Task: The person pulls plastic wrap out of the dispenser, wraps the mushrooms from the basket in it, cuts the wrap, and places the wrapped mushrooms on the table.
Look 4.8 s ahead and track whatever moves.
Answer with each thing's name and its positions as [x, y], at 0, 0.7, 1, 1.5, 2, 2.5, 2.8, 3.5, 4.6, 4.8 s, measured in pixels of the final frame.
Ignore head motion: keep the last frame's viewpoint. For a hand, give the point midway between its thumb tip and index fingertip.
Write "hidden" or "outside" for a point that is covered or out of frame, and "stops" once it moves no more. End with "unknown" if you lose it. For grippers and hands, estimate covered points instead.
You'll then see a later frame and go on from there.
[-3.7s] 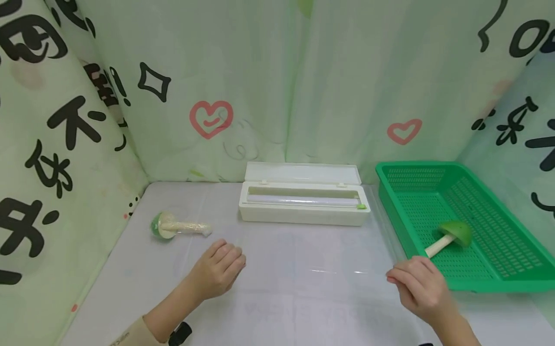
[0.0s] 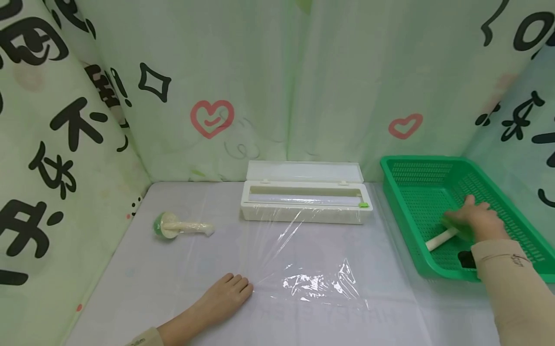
green-capped toy mushroom: hidden [445, 234] [445, 233] [441, 193] [376, 180] [294, 253] [289, 269] stops

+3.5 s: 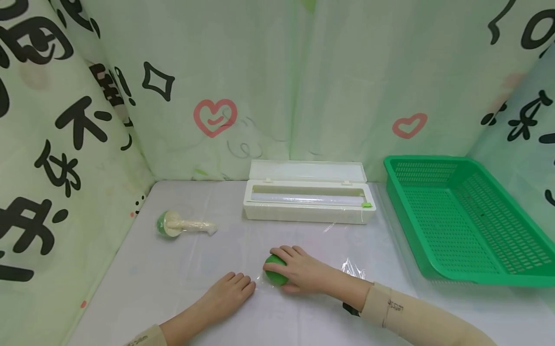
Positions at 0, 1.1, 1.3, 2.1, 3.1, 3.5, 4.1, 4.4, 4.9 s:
green-capped toy mushroom: [290, 272] [293, 272] [293, 272] [291, 269] [295, 247] [295, 245] [296, 240] stops
clear plastic wrap sheet: [309, 264] [306, 261] [306, 262] [302, 252] [304, 241] [304, 242] [304, 239] stops
left hand: [259, 286] [259, 284] [258, 283] [256, 275] [263, 232] [268, 223] [275, 224] stops
right hand: [280, 275] [340, 292] [346, 297] [348, 279] [351, 257] [349, 249] [342, 245] [341, 240] [310, 246]

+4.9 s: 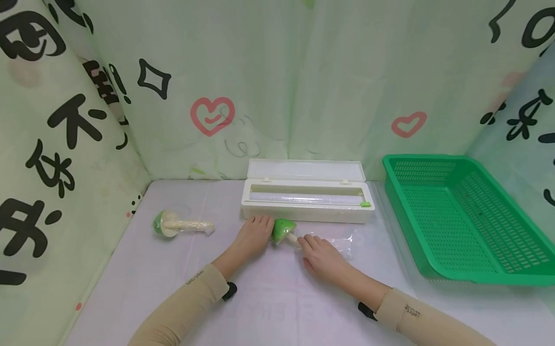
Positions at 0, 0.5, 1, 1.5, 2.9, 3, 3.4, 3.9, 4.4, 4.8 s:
green-capped toy mushroom: [293, 238] [293, 236] [293, 234] [293, 233] [295, 229] [295, 228] [296, 228] [297, 224] [299, 214] [298, 201]
clear plastic wrap sheet: [306, 236] [307, 234] [306, 232] [306, 231] [302, 225] [303, 225] [303, 224] [303, 219] [305, 212] [305, 201]
left hand: [276, 225] [277, 225] [276, 218] [287, 228] [279, 220] [283, 219] [289, 223] [295, 223] [294, 213] [295, 202]
right hand: [309, 246] [304, 240] [306, 233] [305, 234] [322, 232] [321, 232] [321, 231] [320, 223] [327, 215] [330, 197]

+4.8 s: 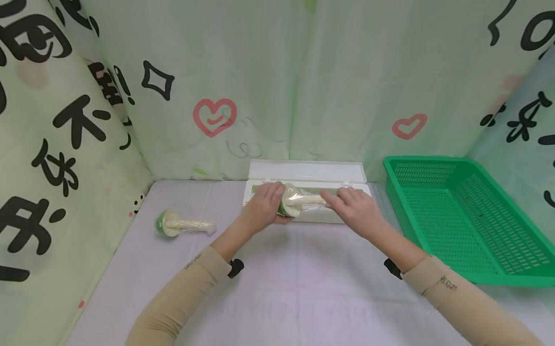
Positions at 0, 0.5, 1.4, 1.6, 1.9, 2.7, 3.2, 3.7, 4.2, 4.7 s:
green-capped toy mushroom: [299, 201] [302, 186] [305, 168] [306, 165] [307, 163] [309, 246] [304, 267] [303, 262] [302, 256] [303, 245]
clear plastic wrap sheet: [306, 201] [308, 188] [313, 176] [313, 173] [314, 172] [313, 236] [308, 244] [309, 243] [310, 240] [309, 236]
left hand: [296, 202] [297, 188] [300, 173] [300, 170] [300, 169] [302, 248] [300, 267] [301, 262] [302, 253] [305, 243]
right hand: [331, 198] [335, 183] [340, 163] [341, 160] [342, 158] [341, 244] [332, 267] [331, 263] [326, 257] [323, 246]

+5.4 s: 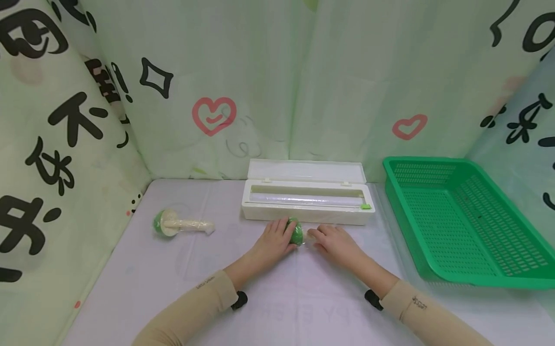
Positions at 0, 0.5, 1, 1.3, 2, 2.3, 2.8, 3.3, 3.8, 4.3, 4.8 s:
clear plastic wrap sheet: [308, 231] [307, 231] [308, 231] [308, 231] [315, 236] [315, 236] [316, 237] [322, 243] stops
left hand: [304, 232] [303, 234] [304, 235] [303, 234] [302, 234] [303, 233] [304, 234] [323, 211] [351, 203] [370, 203] [373, 202]
right hand: [319, 237] [315, 234] [314, 234] [314, 234] [343, 213] [357, 211] [363, 210] [367, 205] stops

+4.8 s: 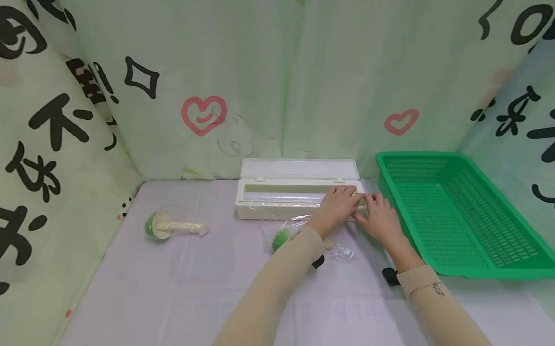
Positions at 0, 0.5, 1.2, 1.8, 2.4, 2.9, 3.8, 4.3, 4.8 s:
clear plastic wrap sheet: [321, 242] [321, 242] [321, 242] [321, 242] [321, 242] [321, 242] [321, 242] [321, 242] [310, 239]
small green slide cutter: [361, 202] [352, 200] [348, 202] [344, 202] [331, 202] [318, 202] [271, 201] [243, 201] hidden
left hand: [367, 198] [355, 202] [352, 202] [348, 202] [345, 202] [323, 200] unknown

